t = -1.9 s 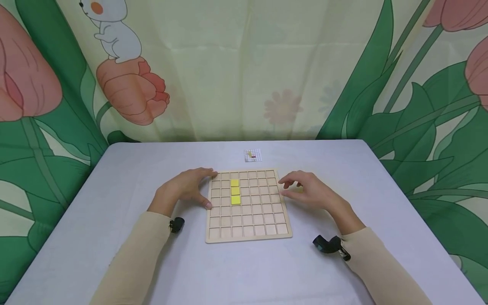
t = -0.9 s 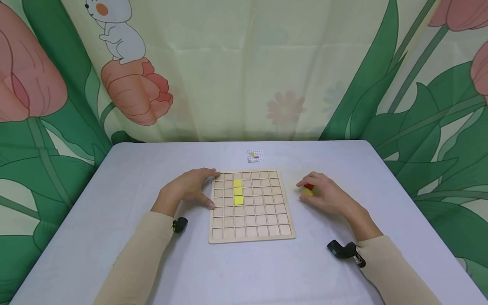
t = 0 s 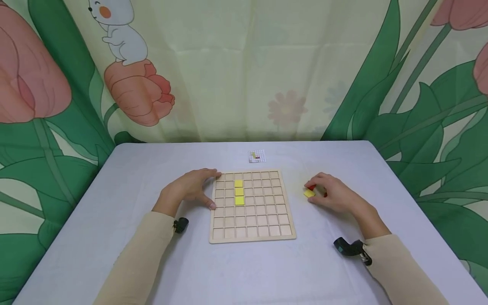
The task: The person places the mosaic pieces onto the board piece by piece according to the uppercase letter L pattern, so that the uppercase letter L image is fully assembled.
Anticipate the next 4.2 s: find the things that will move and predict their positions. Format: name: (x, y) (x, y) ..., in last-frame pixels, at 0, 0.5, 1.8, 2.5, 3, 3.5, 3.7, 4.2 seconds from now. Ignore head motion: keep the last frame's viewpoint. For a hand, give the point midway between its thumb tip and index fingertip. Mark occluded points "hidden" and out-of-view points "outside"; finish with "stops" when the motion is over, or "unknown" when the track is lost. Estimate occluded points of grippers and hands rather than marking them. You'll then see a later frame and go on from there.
yellow square tile: (309, 193) (309, 193) (295, 183) (278, 182) (264, 184) (256, 186) (252, 188) (245, 197)
right hand: (310, 194) (310, 195) (297, 187) (279, 185) (265, 187) (257, 189) (253, 191) (245, 196)

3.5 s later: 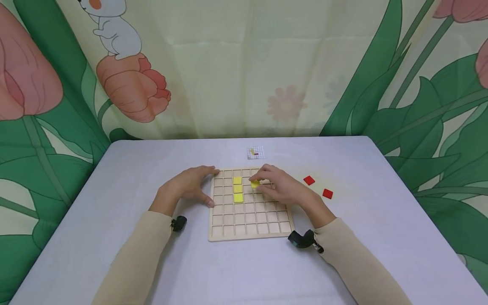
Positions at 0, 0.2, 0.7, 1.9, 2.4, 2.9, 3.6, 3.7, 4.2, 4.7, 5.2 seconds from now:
yellow square tile: (255, 184) (251, 186) (244, 194) (238, 208) stops
right hand: (256, 187) (252, 188) (244, 194) (237, 207) (248, 200) (277, 192) (306, 189) (309, 190) (316, 188) (321, 187) (322, 190)

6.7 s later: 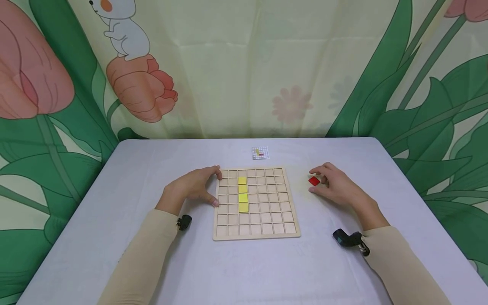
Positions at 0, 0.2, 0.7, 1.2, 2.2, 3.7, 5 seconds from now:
red square tile: (314, 180) (313, 180) (308, 182) (301, 179) (282, 181) (255, 203) (254, 207)
right hand: (313, 182) (312, 181) (309, 181) (303, 181) (283, 182) (254, 203) (257, 205)

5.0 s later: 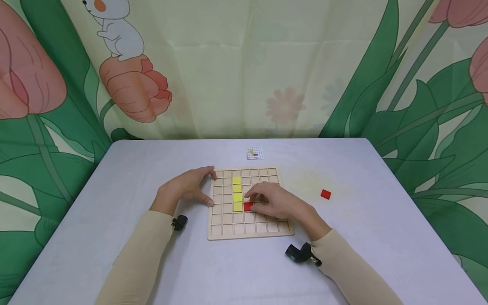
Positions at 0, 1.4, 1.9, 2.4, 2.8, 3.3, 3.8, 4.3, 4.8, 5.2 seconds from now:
red square tile: (326, 194) (326, 194) (326, 194) (326, 194) (326, 194) (327, 194) (322, 190) (312, 190) (297, 187) (285, 187)
right hand: (251, 204) (302, 194) (315, 193) (324, 194) (325, 194) (327, 194) (322, 194) (314, 193) (298, 191) (286, 191)

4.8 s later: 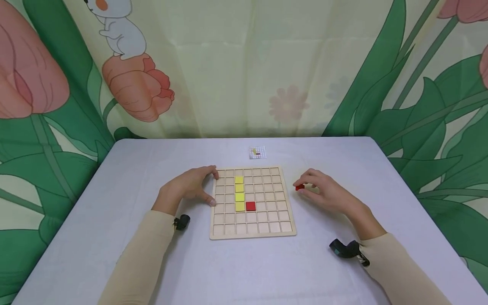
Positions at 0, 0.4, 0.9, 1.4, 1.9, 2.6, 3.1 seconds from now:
red square tile: (300, 187) (288, 187) (275, 191) (266, 200) (261, 205) stops
right hand: (301, 190) (289, 191) (275, 196) (265, 202) (260, 207) (264, 203) (274, 194)

